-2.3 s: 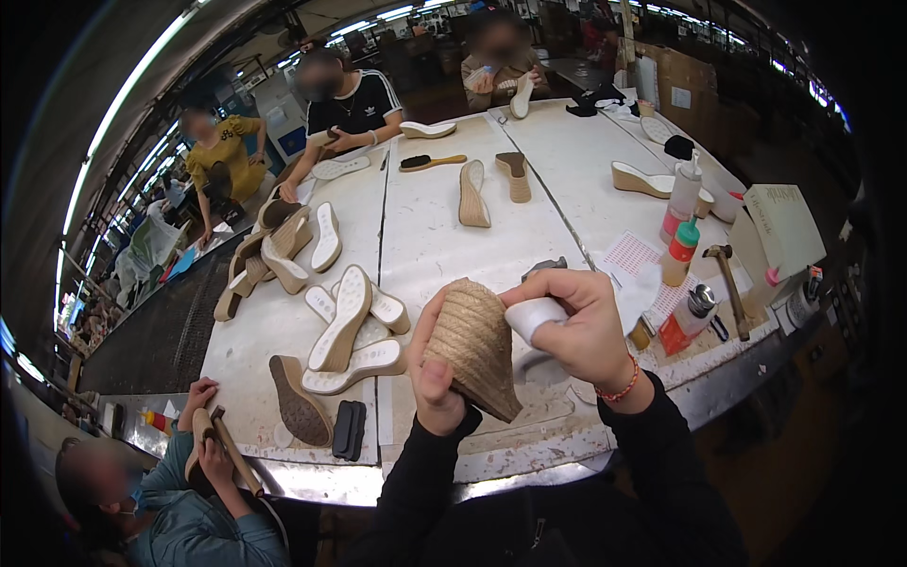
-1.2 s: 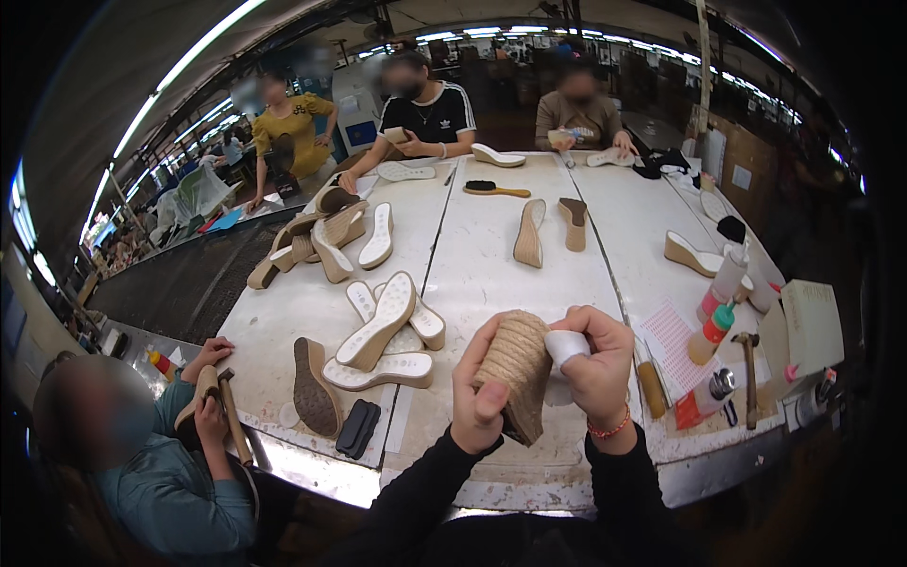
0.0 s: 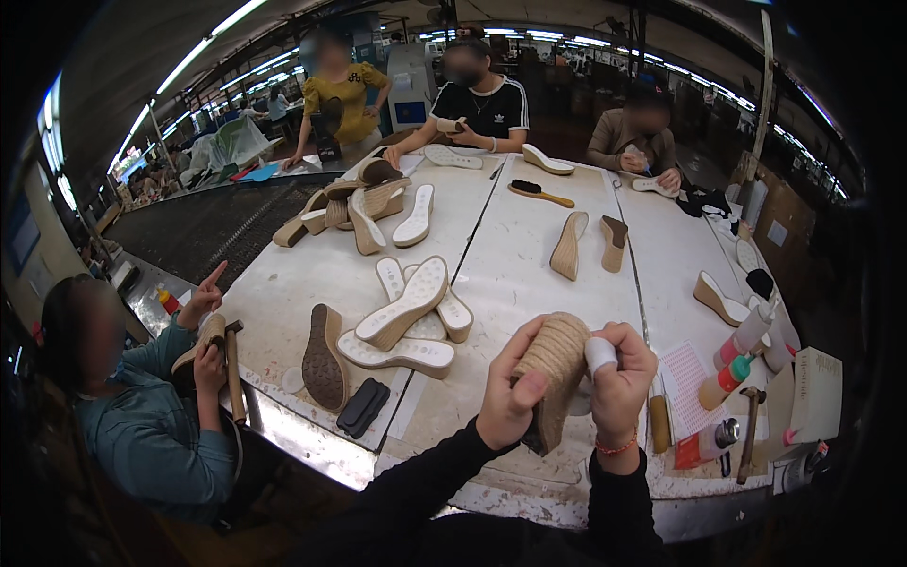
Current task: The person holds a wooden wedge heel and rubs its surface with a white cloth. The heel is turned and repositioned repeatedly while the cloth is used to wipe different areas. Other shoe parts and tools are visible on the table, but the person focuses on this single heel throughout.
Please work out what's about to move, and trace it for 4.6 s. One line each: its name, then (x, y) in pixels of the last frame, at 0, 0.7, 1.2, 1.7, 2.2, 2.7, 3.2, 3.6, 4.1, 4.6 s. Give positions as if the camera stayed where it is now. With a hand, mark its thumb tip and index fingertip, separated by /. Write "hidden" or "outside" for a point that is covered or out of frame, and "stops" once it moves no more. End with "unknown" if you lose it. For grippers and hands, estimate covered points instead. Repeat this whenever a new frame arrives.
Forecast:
jute-wrapped wedge sole: (553, 376) (554, 368) (525, 366) (539, 379) (526, 369) (532, 350) (493, 327) (482, 323) (453, 354) (480, 369)
white cloth: (597, 364) (592, 373) (586, 386) (598, 371) (576, 376) (595, 399) (559, 410) (572, 406) (560, 432) (614, 464)
left hand: (543, 378)/(549, 319) (557, 388)/(550, 317) (491, 351)/(521, 310) (505, 354)/(542, 322) (484, 343)/(530, 312) (551, 406)/(523, 299) (534, 409)/(564, 311) (403, 330)/(330, 258) (340, 322)/(369, 276) (416, 296)/(426, 279)
right hand: (591, 352)/(588, 346) (590, 347)/(591, 350) (579, 374)/(567, 346) (595, 337)/(585, 323) (568, 366)/(560, 339) (585, 375)/(587, 318) (545, 367)/(554, 323) (565, 367)/(574, 319) (544, 397)/(550, 341) (641, 429)/(634, 425)

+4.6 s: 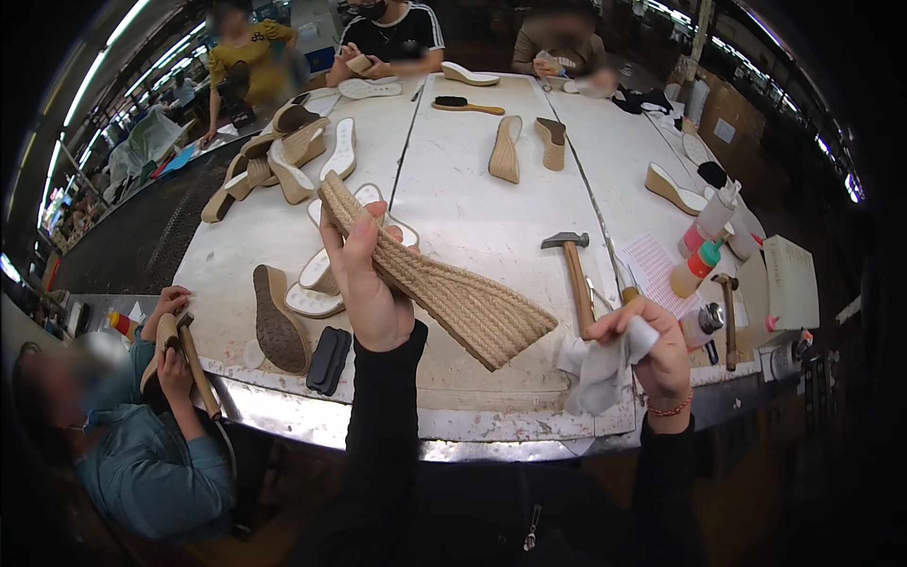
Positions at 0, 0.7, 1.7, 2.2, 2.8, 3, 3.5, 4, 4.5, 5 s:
jute-wrapped wedge sole: (437, 288) (480, 296) (489, 305) (493, 310) (485, 323) stops
white cloth: (605, 364) (707, 399) (689, 384) (690, 386) (609, 390) (605, 385) stops
left hand: (348, 222)/(358, 204) (420, 216)/(434, 211) (429, 218)/(430, 204) (438, 224)/(450, 220) (469, 267)/(450, 244) stops
right hand: (626, 323)/(617, 320) (746, 354)/(747, 339) (718, 322)/(728, 308) (732, 323)/(744, 309) (547, 369)/(554, 360) (541, 368)/(549, 362) (544, 371)/(554, 365) (537, 364)/(548, 357) (538, 364)/(549, 357) (541, 369)/(551, 364)

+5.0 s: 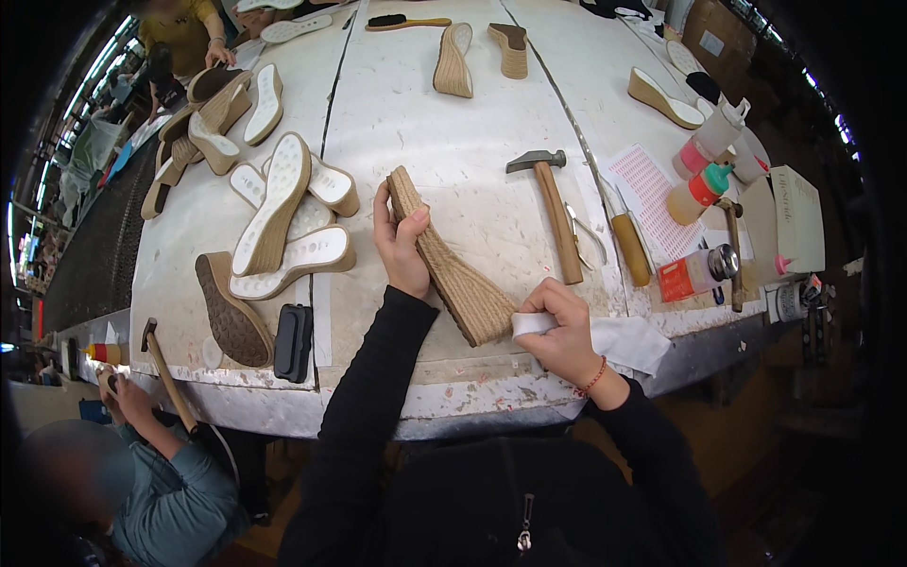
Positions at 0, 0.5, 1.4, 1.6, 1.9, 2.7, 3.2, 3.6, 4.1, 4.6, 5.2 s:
right hand: (519, 323)/(530, 316) (512, 313)/(522, 306) (508, 310)/(522, 302) (515, 314)/(528, 305) (513, 316)/(527, 308) (510, 309)/(523, 301) (506, 306)/(520, 298) (506, 306)/(519, 299) (511, 308)/(524, 300) (512, 310)/(524, 302) (537, 303)/(541, 289)

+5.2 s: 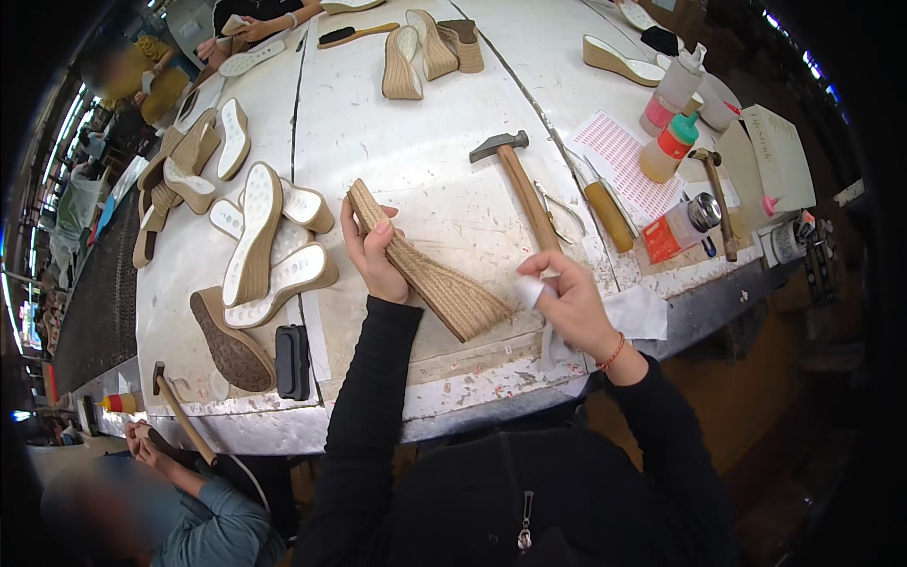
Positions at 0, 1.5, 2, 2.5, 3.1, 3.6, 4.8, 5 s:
white cloth: (602, 315) (590, 324) (600, 328) (601, 327) (600, 324) (597, 324) (688, 249) (690, 245)
left hand: (377, 222)/(357, 193) (378, 223)/(360, 205) (379, 219)/(359, 201) (373, 219)/(352, 200) (377, 219)/(360, 201) (377, 220)/(358, 203) (369, 229)/(340, 200) (370, 227)/(348, 201)
right hand: (520, 287)/(522, 272) (511, 299)/(511, 298) (511, 300)/(514, 299) (514, 309)/(513, 299) (512, 307)/(516, 299) (509, 307)/(518, 300) (689, 205)/(710, 195) (689, 206)/(712, 194)

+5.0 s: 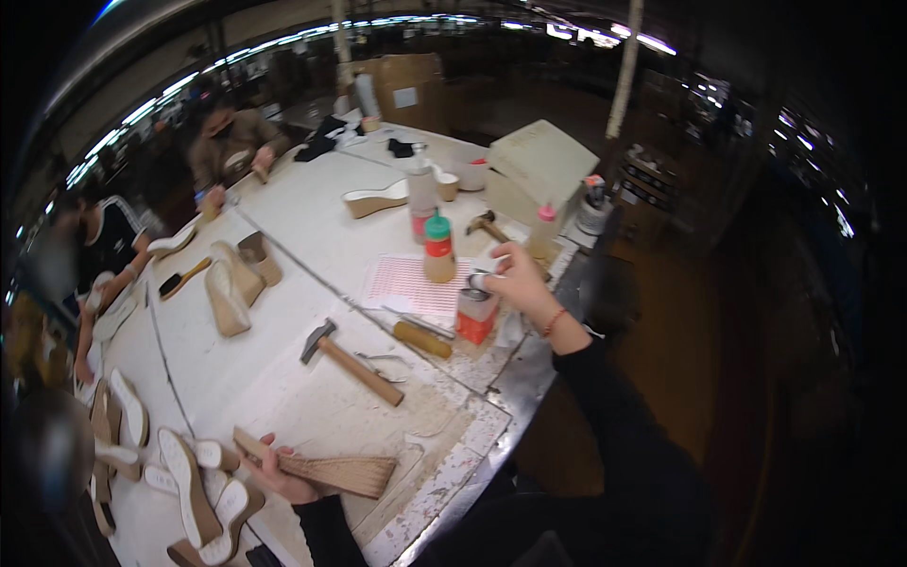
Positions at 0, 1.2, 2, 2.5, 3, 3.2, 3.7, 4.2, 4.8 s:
white cloth: (499, 306) (427, 426) (420, 428) (430, 422) (429, 419) (428, 422) (431, 425) (431, 421) (431, 418)
left hand: (262, 451)/(239, 436) (275, 445)/(255, 434) stops
right hand: (476, 281)/(491, 254) (382, 459)/(380, 449) (375, 457)/(375, 448) (379, 451)/(383, 445) stops

